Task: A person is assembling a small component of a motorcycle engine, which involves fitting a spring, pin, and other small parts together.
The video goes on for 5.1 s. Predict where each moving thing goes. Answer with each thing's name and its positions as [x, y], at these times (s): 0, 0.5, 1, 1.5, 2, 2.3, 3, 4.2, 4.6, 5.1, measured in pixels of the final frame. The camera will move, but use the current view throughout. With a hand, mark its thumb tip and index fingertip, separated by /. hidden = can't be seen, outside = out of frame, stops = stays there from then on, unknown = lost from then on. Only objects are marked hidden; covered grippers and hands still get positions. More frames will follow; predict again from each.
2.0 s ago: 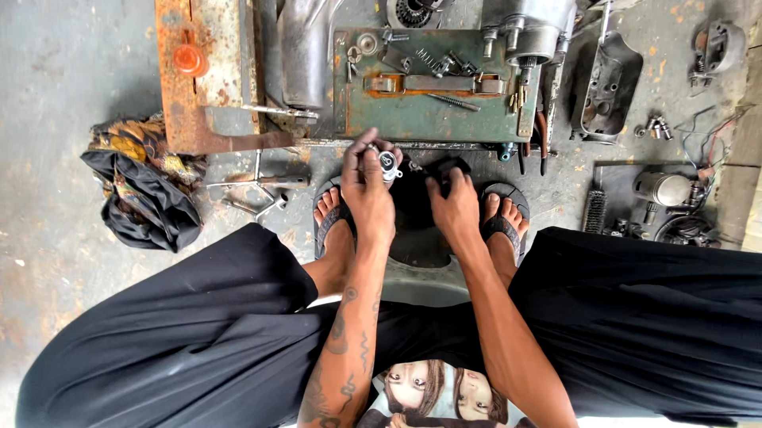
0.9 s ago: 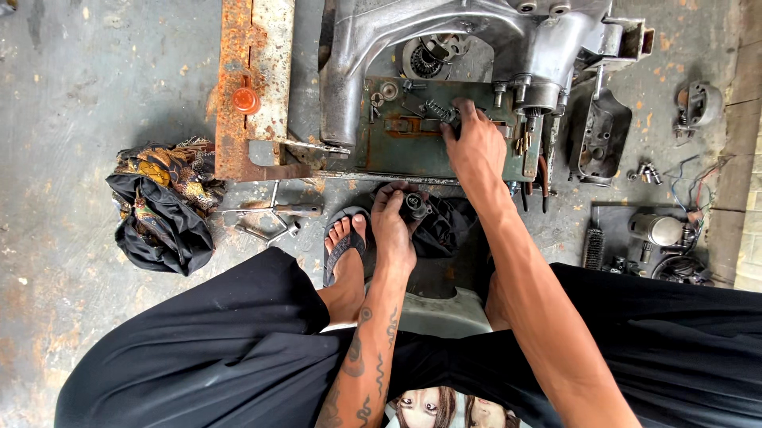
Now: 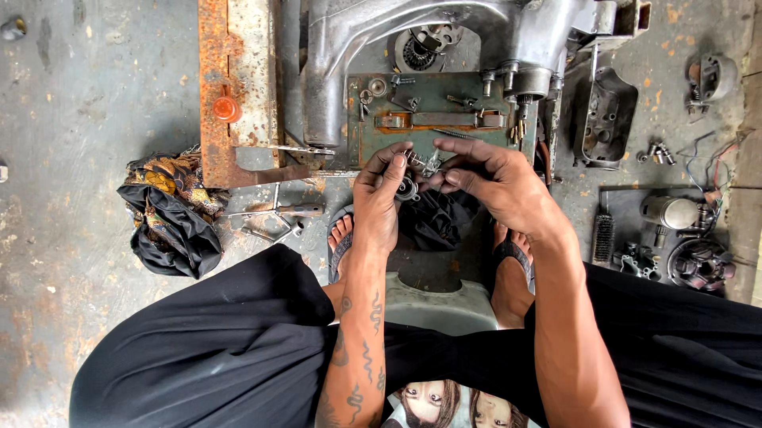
small metal carburetor body: [405, 187] [400, 182] [395, 186] [403, 191] [408, 184] [399, 174] [433, 71] [440, 87] [415, 87] [408, 90]
metal cap with coil spring and pin: [427, 163] [435, 160] [436, 157] [444, 165] [451, 164] [470, 158] [517, 57] [467, 114] [474, 107] [466, 105]
left hand: [402, 157]/[409, 147] [422, 165]/[424, 146] [424, 165]/[424, 143] [427, 168]/[440, 142] [420, 169]/[429, 139] [435, 161]/[432, 150] [449, 20]/[454, 20] [424, 96]/[461, 18] [343, 64]/[405, 2] [324, 60]/[399, 2]
right hand: [449, 178]/[434, 142] [452, 167]/[439, 137] [451, 165]/[433, 142] [450, 161]/[439, 165] [445, 156]/[442, 162] [447, 151]/[441, 153] [467, 60]/[472, 42] [444, 129]/[465, 93] [442, 122]/[444, 72] [449, 116]/[468, 68]

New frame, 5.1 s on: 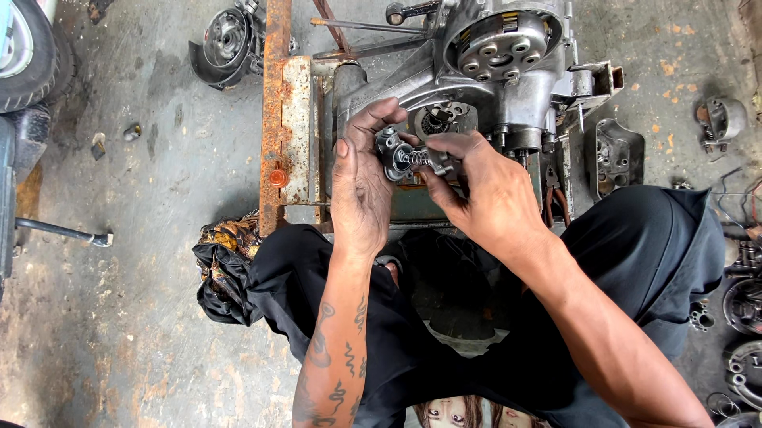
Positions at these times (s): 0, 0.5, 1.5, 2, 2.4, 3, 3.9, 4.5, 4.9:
small metal carburetor body: [394, 155] [388, 151] [405, 145] [421, 137] [420, 137] [409, 141] [402, 132] [416, 129] [416, 128]
metal cap with coil spring and pin: [429, 160] [416, 159] [430, 153] [437, 149] [436, 149] [430, 152] [429, 147] [439, 144] [437, 143]
left hand: [335, 141]/[385, 102] [348, 143]/[380, 105] [347, 151]/[381, 98] [358, 153]/[396, 88] [361, 155]/[396, 86] [349, 167]/[394, 86] [323, 160]/[385, 84] [369, 171]/[415, 83] [361, 160]/[414, 81]
right hand: [428, 169]/[435, 137] [425, 168]/[416, 137] [443, 165]/[438, 132] [443, 163]/[442, 132] [442, 164]/[443, 132] [437, 165]/[438, 131] [442, 163]/[445, 129] [446, 153]/[453, 120] [447, 154]/[450, 123]

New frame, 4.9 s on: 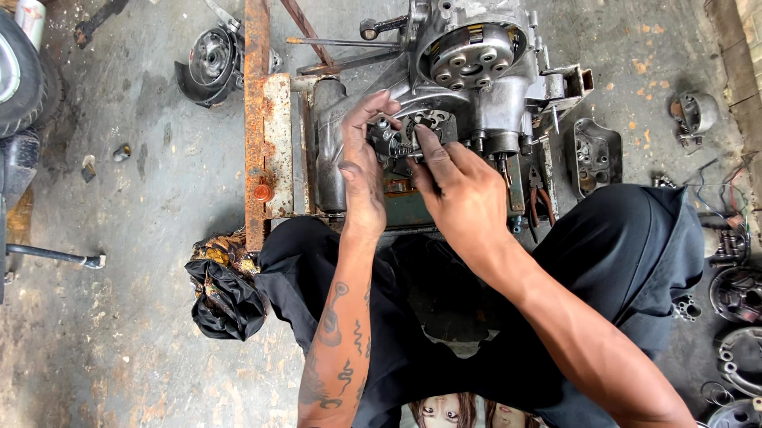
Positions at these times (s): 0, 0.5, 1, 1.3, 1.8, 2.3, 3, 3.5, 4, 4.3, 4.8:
small metal carburetor body: [385, 138] [368, 140] [365, 142] [361, 141] [365, 144] [373, 146] [393, 153] [390, 145] [392, 139] [393, 139] [399, 138]
metal cap with coil spring and pin: [410, 151] [418, 151] [400, 155] [400, 156] [402, 158] [417, 131] [422, 143] [433, 141] [424, 137] [426, 137] [430, 136]
left hand: [332, 172]/[381, 93] [275, 157]/[348, 96] [289, 165]/[367, 108] [284, 156]/[357, 107] [309, 147]/[359, 111] [369, 142]/[379, 118] [429, 151]/[426, 125] [394, 156]/[401, 103] [399, 161]/[385, 93] [395, 153]/[386, 97] [402, 147]/[394, 109]
right hand: [420, 161]/[420, 131] [422, 162]/[424, 134] [413, 169]/[412, 137] [406, 169]/[405, 138] [413, 169]/[407, 140] [437, 140]/[423, 127] [433, 138]/[415, 140] [423, 148]/[429, 134] [422, 142]/[431, 114] stops

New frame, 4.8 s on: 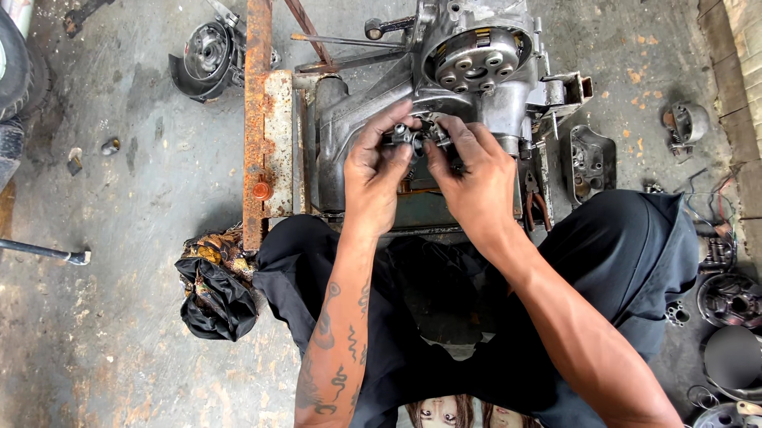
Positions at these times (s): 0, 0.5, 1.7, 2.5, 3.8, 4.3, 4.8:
small metal carburetor body: [406, 138] [413, 143] [406, 141] [407, 139] [401, 138] [409, 137] [390, 128]
metal cap with coil spring and pin: [438, 137] [454, 138] [450, 139] [455, 138] [448, 148] [456, 142] [475, 127]
left hand: [408, 147]/[402, 109] [420, 142]/[421, 127] [419, 133]/[419, 123] [409, 130]/[413, 119] [411, 136]/[415, 118] [414, 137]/[418, 119] [369, 125]/[374, 110]
right hand: [429, 142]/[437, 117] [437, 152]/[451, 128] [436, 141]/[433, 127] [444, 142]/[442, 132] [438, 144]/[436, 137] [446, 139]/[442, 131] [457, 135]/[459, 126]

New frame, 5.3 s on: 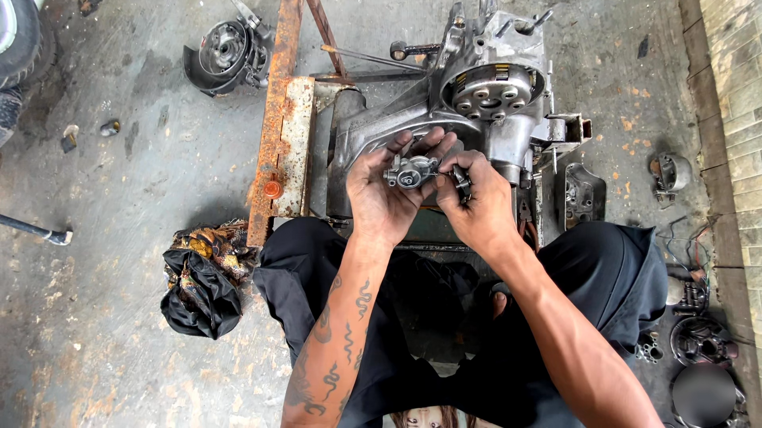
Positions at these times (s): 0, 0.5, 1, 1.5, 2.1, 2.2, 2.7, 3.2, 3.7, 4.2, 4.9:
metal cap with coil spring and pin: [458, 181] [450, 183] [448, 181] [450, 176] [458, 173] [454, 175] [457, 186] [446, 185] [445, 183] [459, 170] [438, 182]
left hand: [384, 149]/[409, 136] [394, 155]/[400, 147] [396, 148]/[403, 144] [412, 149]/[414, 160] [422, 153]/[415, 155] [412, 146]/[410, 151] [360, 135]/[400, 145] [388, 140]/[414, 152] [408, 144]/[418, 164] [437, 158]/[419, 150] [385, 138]/[408, 151]
right hand: [445, 175]/[446, 168] [436, 179]/[437, 171] [434, 176]/[437, 168] [439, 170]/[441, 165] [446, 168]/[449, 163] [442, 170]/[445, 167] [442, 177]/[446, 176] [433, 176]/[434, 171] [432, 179]/[434, 175] [445, 169]/[446, 168] [426, 185]/[428, 165]

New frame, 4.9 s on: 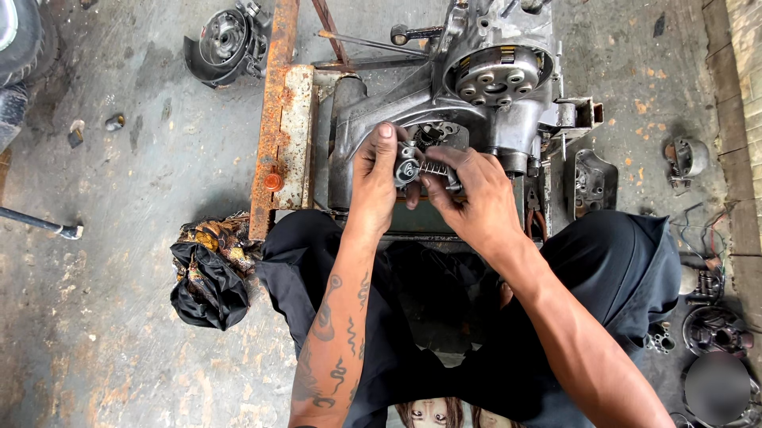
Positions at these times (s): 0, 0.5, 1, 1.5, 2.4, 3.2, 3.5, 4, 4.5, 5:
metal cap with coil spring and pin: [439, 171] [448, 166] [464, 155] [459, 159] [462, 156] [465, 141] [464, 142] [460, 153] [448, 151] [430, 161]
left hand: [384, 126]/[408, 140] [381, 122]/[414, 137] [435, 150]/[433, 146] [447, 158]/[445, 149] [446, 159]/[444, 152] [439, 154]/[442, 157] [436, 156]/[439, 159] [397, 127]/[431, 149] [385, 126]/[421, 138] [390, 125]/[432, 133]
right hand: [427, 174]/[429, 153] [433, 169]/[435, 137] [467, 159]/[461, 153] [475, 143]/[473, 134] [451, 166]/[450, 124] [456, 154]/[463, 111] [458, 155]/[464, 107] [460, 162]/[460, 123] [445, 157]/[453, 123] [432, 164]/[426, 137]

